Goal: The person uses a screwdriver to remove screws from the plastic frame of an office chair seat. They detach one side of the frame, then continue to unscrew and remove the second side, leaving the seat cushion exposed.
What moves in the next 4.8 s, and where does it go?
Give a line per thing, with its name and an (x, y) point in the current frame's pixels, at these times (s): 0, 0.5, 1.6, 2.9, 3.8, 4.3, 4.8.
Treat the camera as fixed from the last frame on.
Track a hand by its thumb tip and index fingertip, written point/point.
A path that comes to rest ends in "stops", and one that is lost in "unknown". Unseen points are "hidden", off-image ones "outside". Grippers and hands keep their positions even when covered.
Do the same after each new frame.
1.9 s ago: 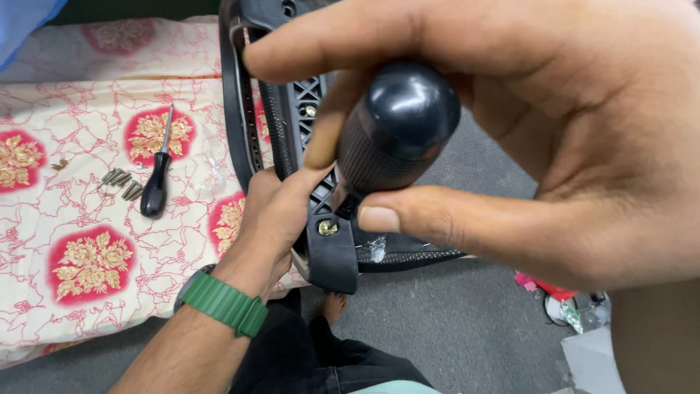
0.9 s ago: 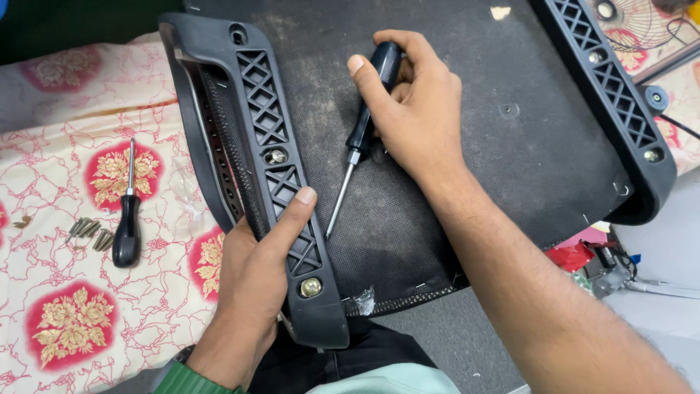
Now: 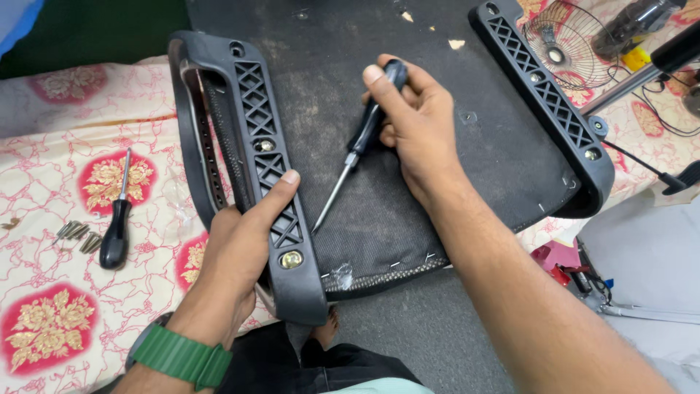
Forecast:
large black-handled screwdriver: (362, 140) (388, 176) (299, 93) (269, 93) (289, 87) (267, 57) (45, 168)
brass screw: (265, 144) (265, 144) (259, 125) hidden hidden hidden hidden
left hand: (290, 180)/(295, 199) (287, 178)/(301, 202) (297, 155)/(306, 178) (314, 155)/(317, 193) (317, 150)/(312, 200) (313, 157)/(295, 210) (323, 192)/(300, 196)
right hand: (375, 72)/(379, 66) (327, 130)/(322, 113) (269, 125)/(290, 107) (277, 124)/(285, 90) (291, 118)/(309, 108) (246, 91)/(273, 90) (61, 198)/(83, 178)

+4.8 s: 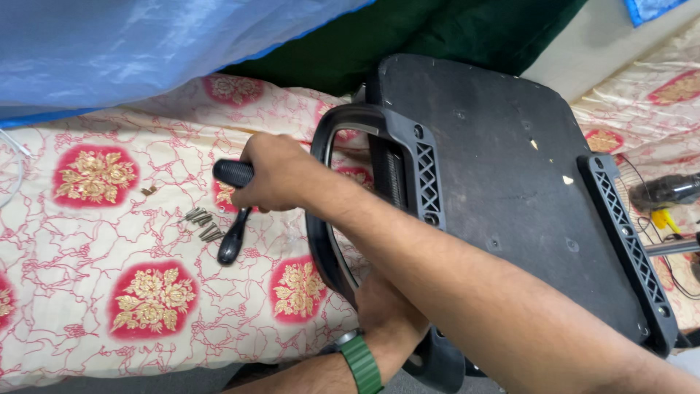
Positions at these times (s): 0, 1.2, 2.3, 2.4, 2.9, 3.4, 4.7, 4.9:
large black-handled screwdriver: (236, 174) (488, 164) (480, 210) (473, 210) (462, 205) (456, 207) (476, 324) (465, 314)
brass screw: (434, 314) (434, 314) (434, 314) (434, 314) (434, 314) (434, 314) (416, 314) hidden
left hand: (442, 274)/(405, 263) (450, 251)/(406, 270) (484, 283)/(429, 262) (483, 288)/(427, 270) (462, 288)/(416, 253) (454, 304)/(412, 229) (439, 282)/(407, 252) (430, 277)/(401, 248)
right hand: (240, 202)/(253, 190) (474, 73)/(442, 89) (441, 223)/(448, 206) (434, 223)/(444, 210) (424, 213)/(435, 203) (417, 214)/(428, 209) (437, 349)/(449, 301) (436, 338)/(450, 304)

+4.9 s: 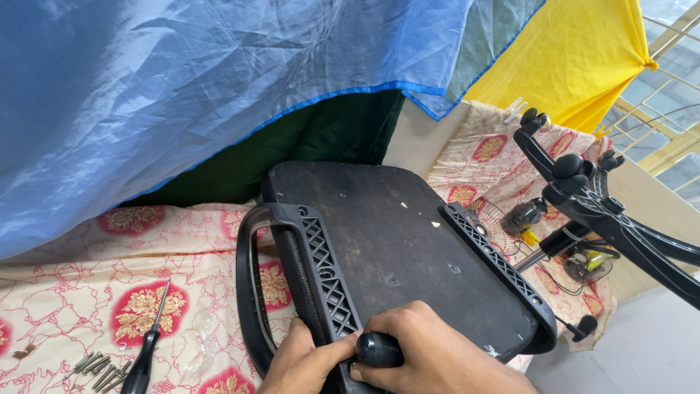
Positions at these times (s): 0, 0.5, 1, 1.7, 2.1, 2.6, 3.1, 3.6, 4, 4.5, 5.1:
large black-handled screwdriver: (380, 350) (368, 354) (366, 348) (363, 353) (360, 356) (361, 351) (358, 356) (357, 354) (364, 347) (359, 350) (354, 366)
left hand: (355, 332)/(333, 317) (351, 334)/(328, 320) (352, 327)/(333, 319) (351, 345)/(351, 324) (339, 326)/(325, 329) (350, 320)/(328, 329) (344, 347)/(346, 321) (340, 355)/(343, 330) (339, 358)/(344, 331) (343, 355)/(345, 329) (340, 352)/(343, 328)
right hand: (361, 377)/(370, 347) (370, 370)/(361, 351) (357, 365)/(356, 346) (351, 375)/(360, 349) (360, 375)/(348, 348) (353, 370)/(359, 350) (350, 372)/(347, 337) (360, 370)/(352, 349) (354, 375)/(356, 347) (354, 370)/(360, 349) (359, 374)/(345, 351)

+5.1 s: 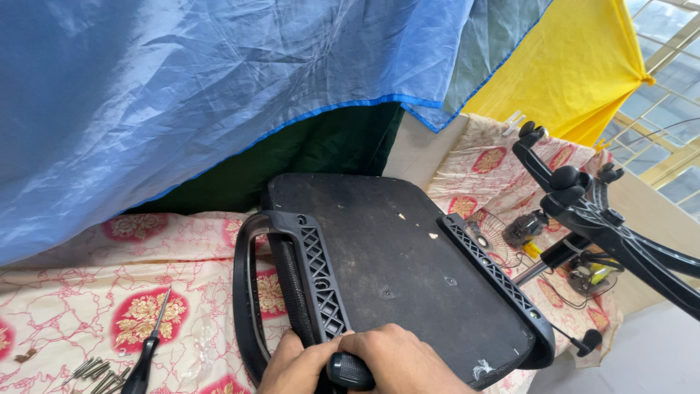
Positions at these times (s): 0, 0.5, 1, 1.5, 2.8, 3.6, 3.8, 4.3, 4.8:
large black-handled screwdriver: (350, 371) (355, 355) (338, 364) (335, 364) (338, 362) (347, 362) (350, 366) (356, 358) (403, 296)
left hand: (337, 357)/(341, 333) (342, 324)/(324, 340) (338, 352)/(335, 335) (336, 353)/(334, 335) (336, 351)/(334, 333) (336, 354)/(335, 333) (335, 359)/(338, 334) (334, 352)/(337, 332) (349, 335)/(336, 327)
right hand: (355, 380)/(341, 356) (350, 378)/(362, 353) (353, 353)/(355, 348) (351, 351)/(345, 344) (356, 354)/(343, 343) (347, 365)/(341, 347) (355, 370)/(347, 357) (339, 381)/(339, 340) (384, 316)/(387, 273)

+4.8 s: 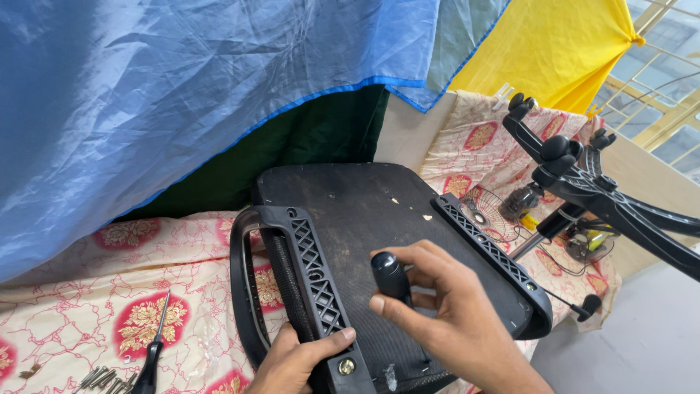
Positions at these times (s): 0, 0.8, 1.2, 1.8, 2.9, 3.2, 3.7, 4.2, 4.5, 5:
large black-handled screwdriver: (394, 285) (449, 272) (445, 279) (409, 278) (390, 295) (391, 290) (406, 293) (421, 296) (423, 300) (443, 245)
brass screw: (347, 367) (347, 367) (347, 367) (364, 349) (356, 357) (357, 356) (358, 355) (355, 358) (353, 361) (347, 350)
left hand: (347, 327)/(336, 319) (357, 317)/(340, 311) (361, 319)/(339, 313) (360, 322)/(345, 310) (353, 324)/(320, 311) (353, 322)/(318, 311) (357, 319)/(322, 308) (354, 320)/(322, 320) (352, 322)/(321, 321) (344, 314)/(313, 313)
right hand: (376, 306)/(376, 262) (440, 274)/(488, 217) (433, 272)/(477, 216) (403, 290)/(415, 215) (410, 286)/(387, 247) (377, 292)/(394, 234) (394, 291)/(407, 233) (423, 277)/(442, 226) (402, 293)/(428, 235) (426, 258)/(425, 197)

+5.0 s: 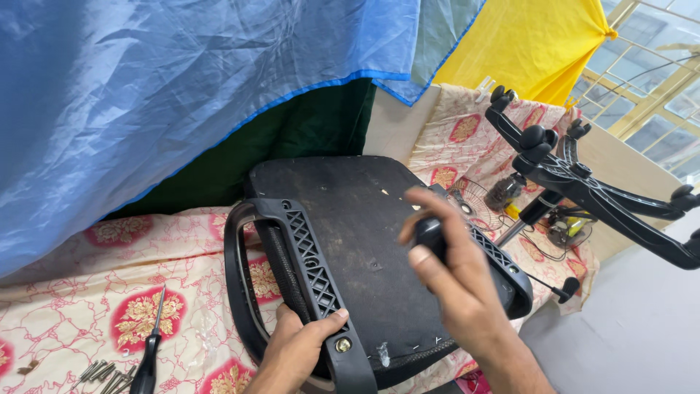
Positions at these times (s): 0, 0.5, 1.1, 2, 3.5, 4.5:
large black-handled screwdriver: (431, 241) (371, 331) (361, 334) (358, 345) (354, 343) (360, 333)
right hand: (415, 254)/(412, 194) (339, 355)/(358, 341) (352, 350)/(365, 337) (360, 366)/(355, 333) (352, 360)/(362, 344) (343, 354)/(355, 342)

